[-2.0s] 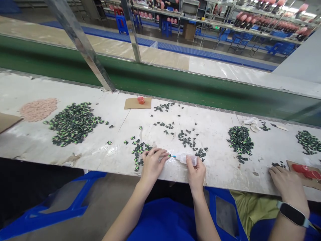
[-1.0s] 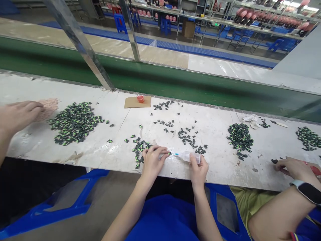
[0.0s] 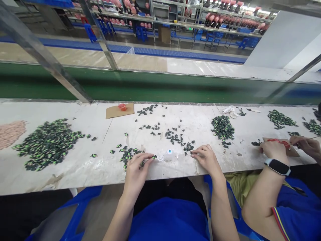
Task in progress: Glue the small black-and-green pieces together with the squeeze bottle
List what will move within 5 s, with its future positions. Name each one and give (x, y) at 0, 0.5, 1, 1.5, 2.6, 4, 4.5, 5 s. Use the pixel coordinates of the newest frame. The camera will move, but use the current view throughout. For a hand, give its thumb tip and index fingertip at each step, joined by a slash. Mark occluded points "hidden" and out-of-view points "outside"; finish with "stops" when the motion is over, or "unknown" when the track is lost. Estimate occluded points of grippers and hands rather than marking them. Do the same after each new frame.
squeeze glue bottle with blue tip: (169, 156) (169, 156) (169, 156) (169, 156) (169, 156) (169, 156) (169, 156) (176, 154)
small black-and-green piece: (155, 157) (158, 157) (162, 158) (165, 164) (167, 173) (205, 150) (196, 131) (196, 131)
small black piece: hidden (187, 149) (184, 151) (167, 163) (168, 172) hidden hidden hidden
left hand: (152, 158)/(153, 157) (154, 160)/(157, 157) (157, 160)/(162, 157) (160, 164)/(166, 162) (162, 171)/(172, 170) (139, 165)/(147, 156) (143, 154)/(148, 151) (151, 153)/(155, 155)
right hand: (192, 153)/(191, 154) (188, 147)/(187, 149) (186, 153)/(182, 152) (169, 165)/(164, 162) (169, 173)/(169, 177) (204, 152)/(204, 152) (170, 162)/(177, 145) (170, 160)/(173, 152)

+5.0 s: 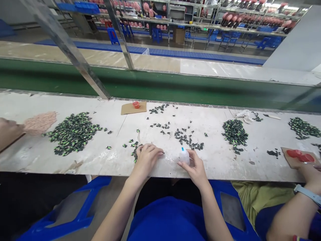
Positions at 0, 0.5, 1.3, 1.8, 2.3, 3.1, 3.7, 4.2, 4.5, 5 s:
squeeze glue bottle with blue tip: (184, 156) (201, 157) (187, 157) (187, 156) (187, 156) (181, 152) stops
small black-and-green piece: (163, 153) (172, 154) (172, 156) (172, 155) (172, 155) (172, 156) (165, 155) (169, 157) (173, 158) (176, 160)
small black piece: hidden hidden hidden hidden hidden hidden hidden (198, 146) (203, 145) (180, 160)
left hand: (160, 152)/(163, 155) (169, 155)/(169, 154) (169, 156)/(171, 156) (169, 156)/(171, 156) (169, 156)/(171, 156) (169, 156)/(171, 156) (160, 155)/(162, 155) (165, 159)/(170, 155) (169, 159)/(174, 155) (172, 161)/(177, 159)
right hand: (179, 161)/(181, 153) (199, 155)/(200, 153) (184, 153)/(186, 158) (184, 153)/(186, 159) (185, 154)/(187, 162) (175, 153)/(184, 147) (197, 149)/(197, 149) (199, 145)/(197, 148) (206, 147)/(201, 143) (183, 164)/(177, 161)

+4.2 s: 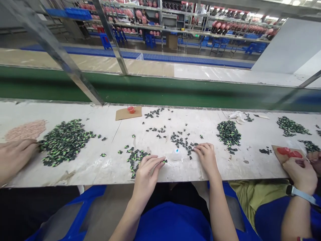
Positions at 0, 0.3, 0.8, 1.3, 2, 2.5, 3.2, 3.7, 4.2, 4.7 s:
squeeze glue bottle with blue tip: (176, 155) (176, 155) (176, 155) (176, 155) (176, 155) (176, 155) (176, 155) (176, 155) (176, 152) (192, 152)
small black-and-green piece: (166, 161) (169, 161) (173, 163) (173, 166) (173, 173) (186, 165) (199, 135) hidden hidden hidden
small black piece: (194, 148) (198, 146) (177, 163) (175, 165) (174, 173) hidden hidden hidden hidden hidden
left hand: (162, 162)/(166, 159) (166, 162)/(171, 158) (169, 164)/(173, 162) (168, 165)/(175, 164) (166, 169)/(174, 172) (169, 172)/(175, 165) (150, 170)/(152, 164) (138, 153)/(142, 152) (146, 151)/(152, 156) (161, 155)/(165, 152)
right hand: (195, 147)/(193, 149) (201, 149)/(197, 145) (180, 166)/(174, 164) (177, 168)/(171, 164) (174, 175)/(176, 178) (190, 167)/(187, 168) (201, 137)/(198, 135) (197, 148)/(196, 150) (174, 158)/(177, 153) (198, 152)/(190, 149)

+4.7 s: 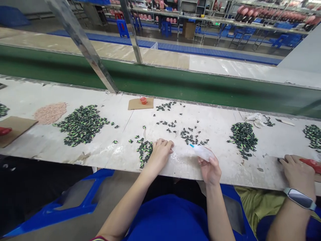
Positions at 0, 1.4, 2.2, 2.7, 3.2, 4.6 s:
squeeze glue bottle with blue tip: (203, 153) (192, 156) (197, 156) (187, 154) stops
small black-and-green piece: (172, 149) (176, 154) (176, 154) (175, 155) (176, 153) (184, 166)
small black piece: hidden hidden hidden hidden (204, 153) (186, 166)
left hand: (169, 150)/(174, 148) (173, 155)/(174, 152) (172, 154)/(175, 152) (174, 154)/(176, 154) (172, 154)/(174, 153) (182, 168)/(187, 165)
right hand: (209, 154)/(201, 149) (192, 154)/(196, 162) (200, 154)/(200, 158) (181, 157)/(191, 151) (206, 153)/(206, 156) (185, 168)/(193, 163)

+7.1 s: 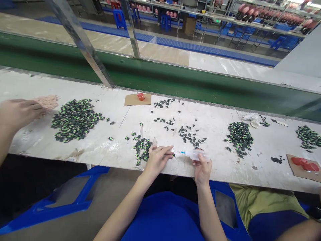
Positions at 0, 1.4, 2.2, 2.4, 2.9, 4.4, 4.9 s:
squeeze glue bottle with blue tip: (197, 155) (189, 158) (182, 152) stops
small black-and-green piece: (174, 155) (173, 155) (166, 150) (165, 150) (173, 153) (182, 167) (225, 149)
small black piece: hidden hidden hidden hidden (209, 153) (184, 166) hidden
left hand: (171, 155)/(174, 148) (171, 155)/(172, 154) (162, 151)/(165, 151) (161, 149)/(163, 150) (168, 154)/(172, 152) (181, 168)/(185, 167) (156, 147)/(160, 146)
right hand: (199, 152)/(195, 153) (189, 154)/(191, 165) (176, 157)/(185, 146) (203, 152)/(202, 148) (210, 151)/(209, 152) (184, 170)/(183, 168) (223, 150)/(224, 149)

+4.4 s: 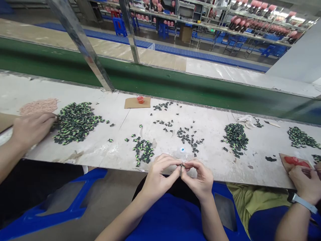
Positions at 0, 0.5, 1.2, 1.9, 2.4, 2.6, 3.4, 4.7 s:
squeeze glue bottle with blue tip: (181, 153) (181, 153) (184, 152) (193, 157) (186, 158) (186, 157) (187, 158) (185, 155)
small black-and-green piece: (182, 165) (222, 149) stops
small black-and-green piece: hidden hidden (157, 143) (170, 155) stops
left hand: (180, 166)/(184, 165) (156, 147)/(159, 146) (148, 145)/(158, 144) (167, 157)/(169, 155) stops
right hand: (183, 168)/(183, 166) (220, 150)/(221, 149) (178, 155)/(182, 151) (190, 154)/(191, 157) (183, 154)/(185, 159) (183, 154)/(185, 159) (184, 153)/(186, 160) (197, 155)/(200, 147)

